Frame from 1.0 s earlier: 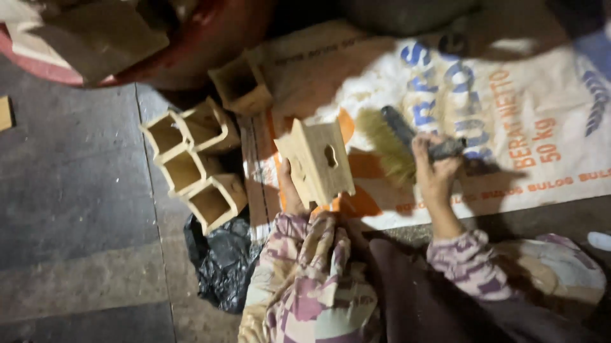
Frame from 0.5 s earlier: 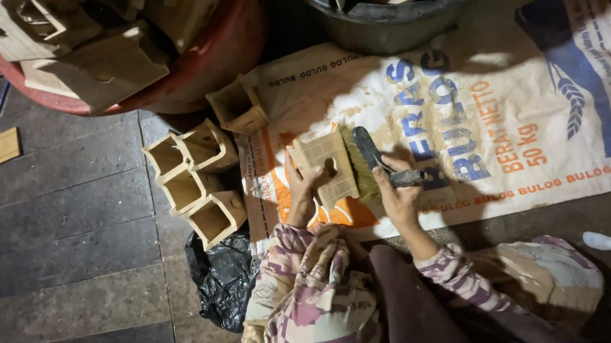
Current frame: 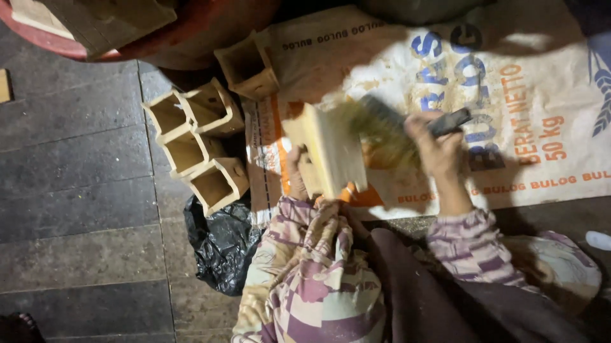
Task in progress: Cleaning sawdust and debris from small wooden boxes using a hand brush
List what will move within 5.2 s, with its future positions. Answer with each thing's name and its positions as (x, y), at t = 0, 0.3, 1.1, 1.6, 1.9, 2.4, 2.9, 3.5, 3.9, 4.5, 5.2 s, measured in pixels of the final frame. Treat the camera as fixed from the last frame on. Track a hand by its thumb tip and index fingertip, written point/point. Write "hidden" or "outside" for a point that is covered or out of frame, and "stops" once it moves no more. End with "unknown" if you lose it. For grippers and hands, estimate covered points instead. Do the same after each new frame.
hand brush with black handle: (396, 129) (370, 148) (430, 152) (405, 217) (383, 216) (397, 207) (567, 122) outside outside (557, 90) (484, 103)
small wooden box with cutout: (327, 152) (311, 138) (329, 142) (355, 156) (369, 171) (406, 171) outside outside outside outside (508, 63)
small wooden box with cutout: (248, 67) (248, 67) (248, 67) (248, 67) (248, 67) (248, 67) (248, 67) (248, 67) (248, 67) (240, 63) (327, 116)
left hand: (295, 151)/(309, 141) (284, 129)/(312, 123) (327, 157)/(311, 118) (360, 187)/(329, 119) (367, 203)/(356, 133) (354, 146)/(346, 90) (358, 159)/(355, 122) (337, 159)/(329, 129) (335, 162)/(327, 134) (246, 87)/(247, 85) (299, 131)/(307, 121)
right hand: (406, 128)/(414, 123) (399, 154)/(406, 146) (442, 134)/(448, 139) (407, 205)/(410, 186) (377, 205)/(384, 192) (399, 195)/(409, 201) outside outside outside (582, 86)/(599, 90) (516, 108)/(513, 102)

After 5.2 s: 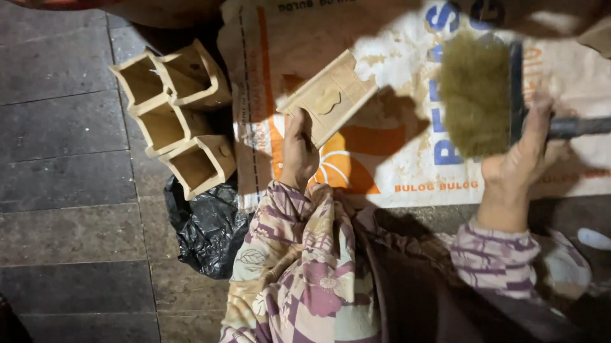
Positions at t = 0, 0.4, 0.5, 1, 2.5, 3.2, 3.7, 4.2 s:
hand brush with black handle: (506, 100) (415, 117) (434, 103) (450, 102) (386, 103) (462, 93) (394, 140) (409, 222)
small wooden box with cutout: (327, 98) (325, 107) (323, 107) (339, 107) (346, 130) (369, 142) (344, 129) (344, 133)
left hand: (296, 113)/(305, 103) (291, 120)/(311, 127) (287, 121)/(310, 120) (296, 122)/(314, 134) (363, 150)/(348, 123) (356, 153)/(344, 133) (317, 135)/(325, 139) (322, 132)/(322, 137)
right hand: (542, 109)/(538, 101) (423, 112)/(431, 119) (444, 109)/(470, 111) (463, 110)/(506, 122) (378, 117)/(381, 111) (460, 101)/(479, 95) (435, 152)/(452, 146) (397, 242)/(393, 230)

